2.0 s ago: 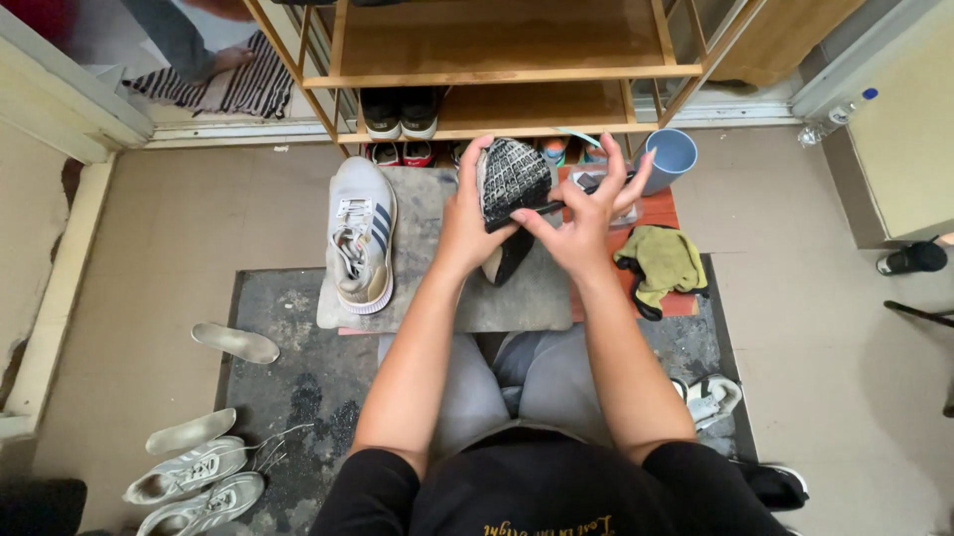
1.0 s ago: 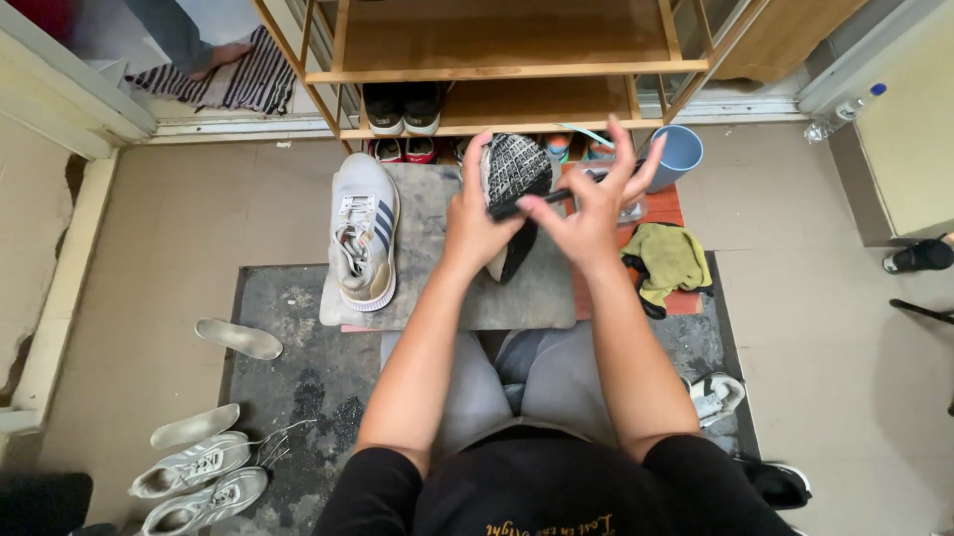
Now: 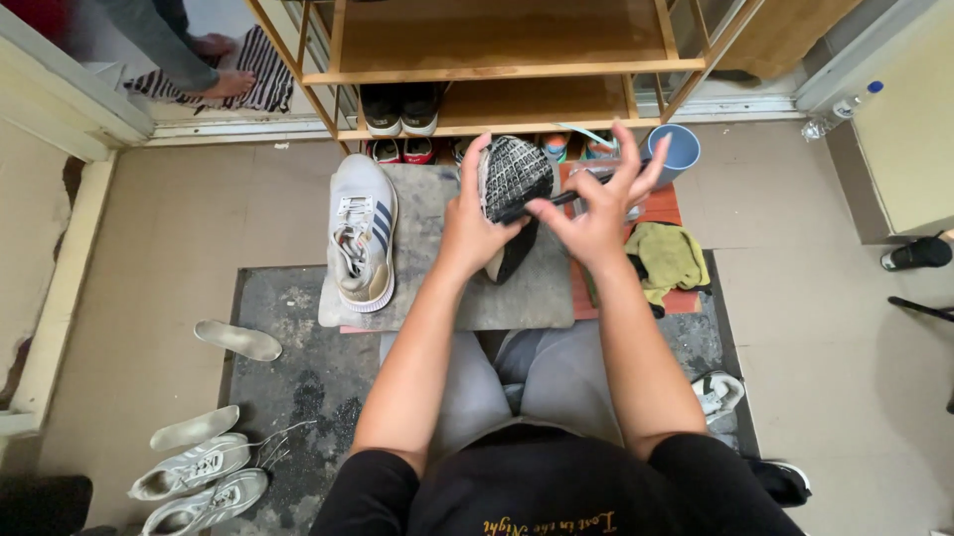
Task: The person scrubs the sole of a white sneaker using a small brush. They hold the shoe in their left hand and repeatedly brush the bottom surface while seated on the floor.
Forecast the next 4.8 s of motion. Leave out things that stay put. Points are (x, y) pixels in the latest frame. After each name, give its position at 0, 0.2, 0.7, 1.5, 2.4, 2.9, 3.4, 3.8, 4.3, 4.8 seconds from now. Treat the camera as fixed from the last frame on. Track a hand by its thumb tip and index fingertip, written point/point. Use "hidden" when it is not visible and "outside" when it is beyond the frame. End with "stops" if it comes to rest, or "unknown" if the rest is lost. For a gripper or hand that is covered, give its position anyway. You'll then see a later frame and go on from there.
small black long-handled brush: (560, 199) (572, 187) (565, 200) (592, 178) (608, 197) (608, 200) (550, 193) (545, 191) (564, 184) (534, 198)
left hand: (528, 220)/(484, 131) (528, 219)/(481, 130) (537, 220)/(494, 131) (526, 217)/(477, 131) (500, 208)/(461, 154) (527, 215)/(491, 163) (528, 205)/(501, 164) (526, 205)/(500, 164) (517, 210)/(495, 172) (520, 214)/(499, 176)
right hand: (524, 199)/(570, 191) (544, 183)/(583, 180) (529, 198)/(574, 194) (570, 168)/(603, 180) (622, 214)/(629, 214) (622, 201)/(624, 204) (550, 196)/(549, 189) (544, 197)/(544, 189) (571, 188)/(572, 189) (536, 197)/(541, 202)

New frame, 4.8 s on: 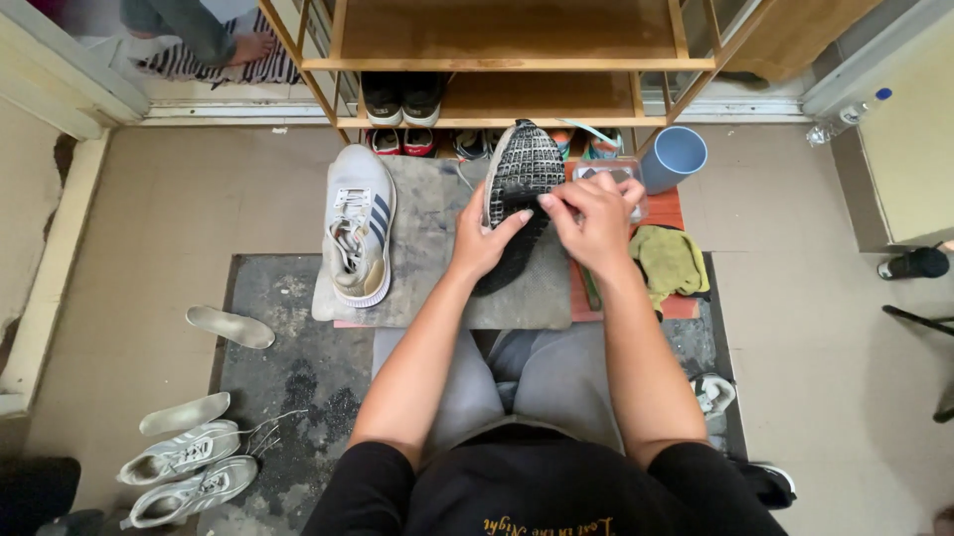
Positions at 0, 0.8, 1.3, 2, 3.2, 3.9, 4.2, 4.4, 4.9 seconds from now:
white sneaker with black sole: (519, 204) (515, 216) (519, 218) (519, 215) (517, 214) (516, 215) (516, 214) (516, 220) (507, 277)
small black long-handled brush: (543, 199) (578, 183) (572, 193) (550, 215) (598, 184) (596, 186) (582, 191) (582, 197) (602, 210)
left hand: (527, 215)/(507, 175) (522, 235)/(475, 177) (526, 235)/(488, 179) (526, 236)/(486, 176) (522, 234)/(480, 175) (523, 236)/(480, 175) (525, 236)/(481, 178) (523, 233)/(477, 178) (497, 241)/(470, 206)
right hand: (545, 199)/(550, 204) (544, 180)/(574, 179) (528, 195)/(571, 188) (510, 217)/(552, 208) (562, 179)/(599, 180) (561, 178)/(597, 184) (546, 185)/(584, 186) (550, 191)/(587, 198) (612, 214)/(613, 252)

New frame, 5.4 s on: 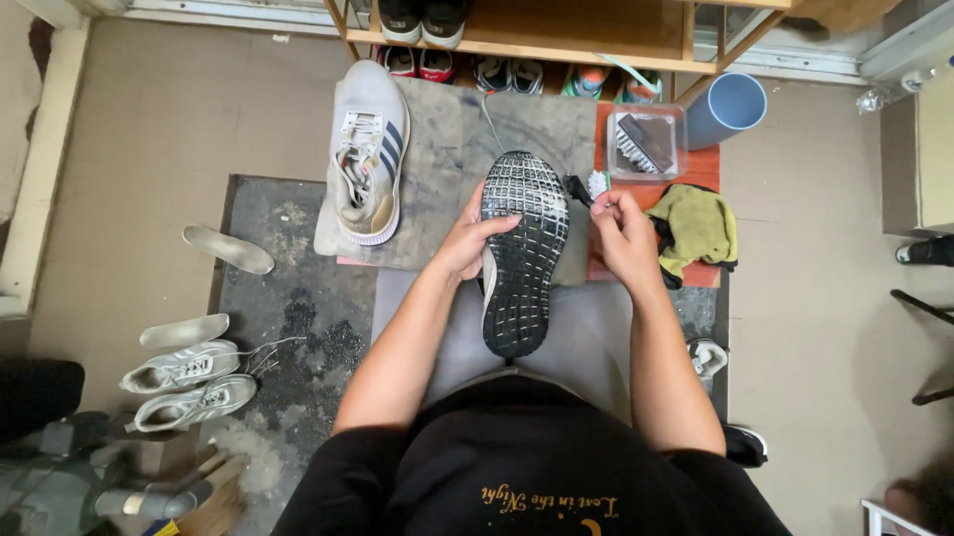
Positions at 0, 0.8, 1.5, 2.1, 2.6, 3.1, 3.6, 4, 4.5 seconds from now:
white sneaker with black sole: (522, 250) (531, 258) (533, 239) (533, 233) (527, 234) (528, 232) (539, 179) stops
small black long-handled brush: (587, 198) (566, 222) (621, 223) (571, 232) (586, 217) (600, 213) (614, 184) (575, 195) (603, 175)
left hand: (517, 220)/(499, 175) (537, 249)/(511, 190) (535, 242)/(491, 181) (538, 242)/(487, 189) (541, 238)/(485, 185) (541, 237)/(484, 181) (545, 206)/(499, 143) (541, 209)/(496, 136) (547, 195)/(504, 131)
right hand: (597, 211)/(598, 207) (556, 223)/(574, 226) (589, 217)/(631, 227) (530, 230)/(579, 233) (557, 219)/(597, 222) (570, 212)/(611, 218) (575, 176)/(625, 188) (539, 196)/(588, 188) (569, 175)/(607, 186)

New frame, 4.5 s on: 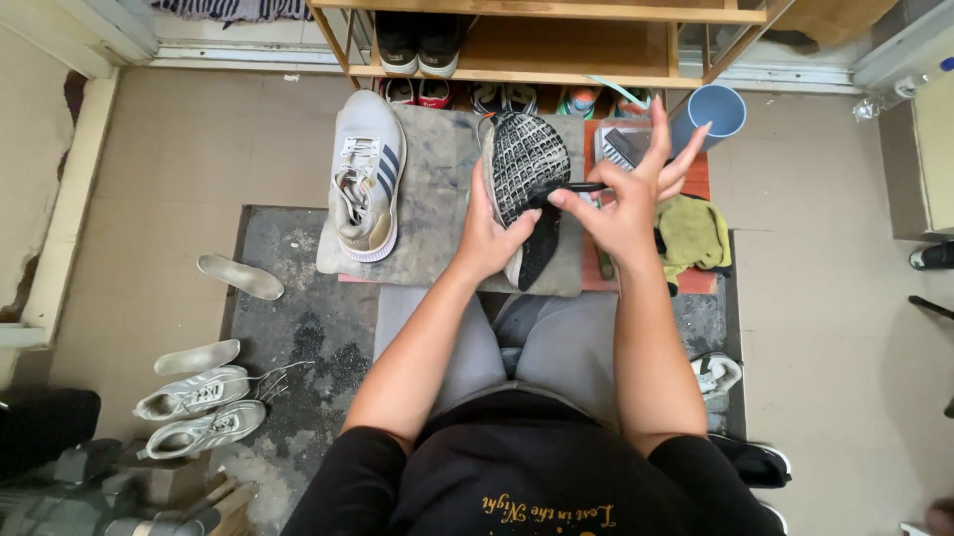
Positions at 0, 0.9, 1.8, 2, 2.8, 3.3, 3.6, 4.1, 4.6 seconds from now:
white sneaker with black sole: (528, 194) (522, 197) (523, 194) (523, 196) (522, 200) (518, 203) (525, 203) (516, 203) (510, 213)
small black long-handled brush: (584, 188) (589, 183) (582, 184) (584, 181) (579, 175) (591, 151) (600, 158) (596, 169) (561, 196)
left hand: (534, 210)/(491, 151) (531, 215)/(484, 158) (533, 216)/(478, 159) (536, 215)/(482, 155) (530, 222)/(485, 161) (525, 225)/(481, 165) (532, 223)/(489, 163) (523, 223)/(477, 161) (511, 242)/(463, 172)
right hand: (551, 189)/(590, 198) (555, 182)/(592, 198) (549, 189)/(588, 188) (551, 181)/(591, 185) (545, 170)/(583, 183) (554, 142)/(594, 167) (566, 148)/(596, 174) (595, 189)/(595, 215) (578, 210)/(576, 200)

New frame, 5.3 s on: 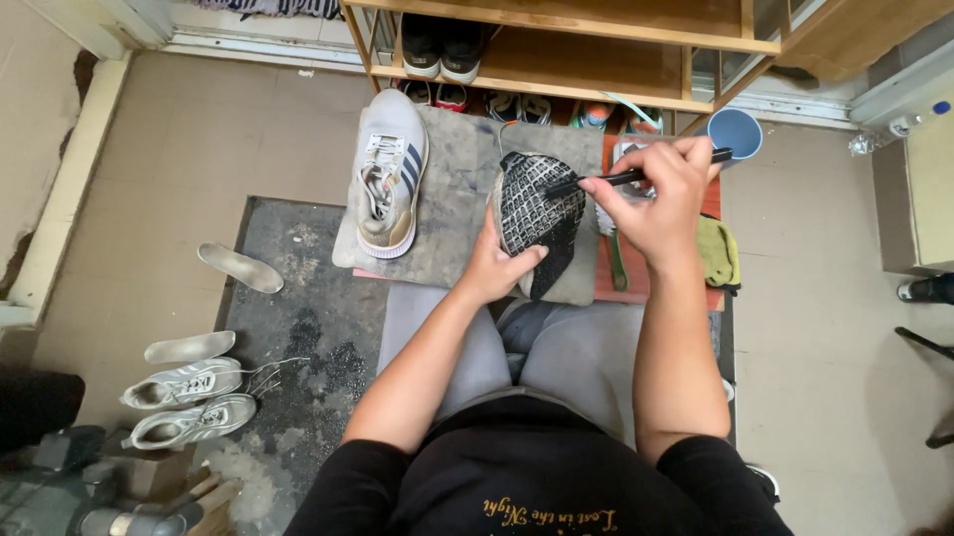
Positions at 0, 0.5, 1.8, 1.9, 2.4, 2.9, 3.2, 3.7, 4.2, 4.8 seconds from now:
small black long-handled brush: (629, 176) (593, 193) (596, 197) (639, 172) (607, 203) (620, 194) (596, 211) (647, 185) (609, 206) (626, 187)
right hand: (581, 183)/(615, 175) (549, 202)/(592, 189) (542, 214)/(602, 191) (584, 180)/(641, 168) (552, 221)/(613, 202) (569, 202)/(627, 190) (546, 231)/(602, 209) (599, 189)/(651, 183) (558, 218)/(612, 207) (611, 175)/(639, 189)

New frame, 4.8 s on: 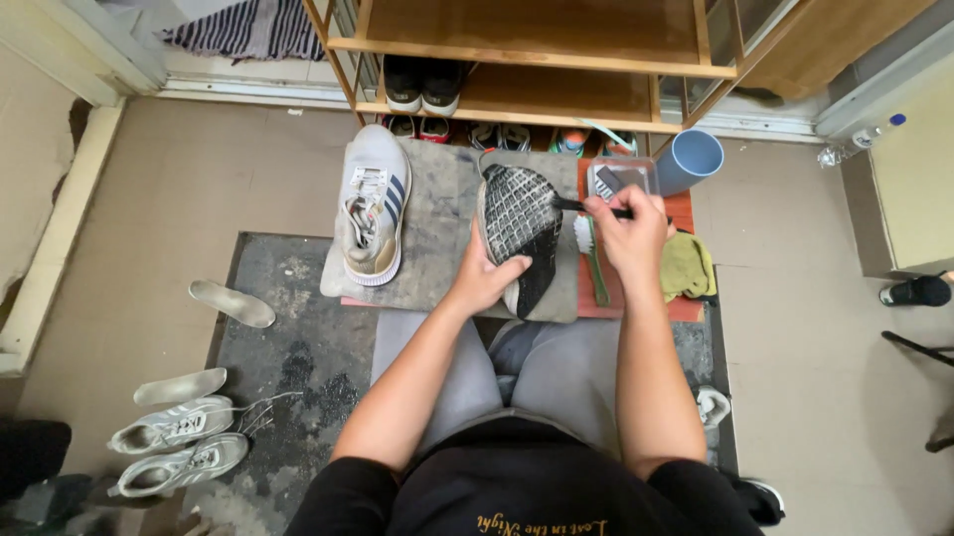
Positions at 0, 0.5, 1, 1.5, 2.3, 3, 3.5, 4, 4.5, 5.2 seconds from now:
small black long-handled brush: (596, 208) (632, 201) (624, 205) (621, 206) (571, 211) (574, 196) (568, 189) (569, 188) (588, 189) (568, 205)
left hand: (519, 258)/(493, 200) (507, 268)/(476, 210) (505, 268)/(476, 214) (506, 269)/(479, 217) (519, 241)/(489, 178) (534, 244)/(512, 181) (532, 242)/(508, 179) (533, 242)/(509, 177) (529, 237)/(503, 172) (535, 237)/(515, 176)
right hand: (582, 198)/(609, 210) (651, 232)/(650, 231) (636, 235)/(642, 227) (631, 219)/(626, 215) (550, 213)/(567, 208) (541, 191)/(581, 198) (535, 182)/(578, 202) (535, 176)/(580, 198) (563, 179)/(600, 200) (538, 201)/(583, 211)

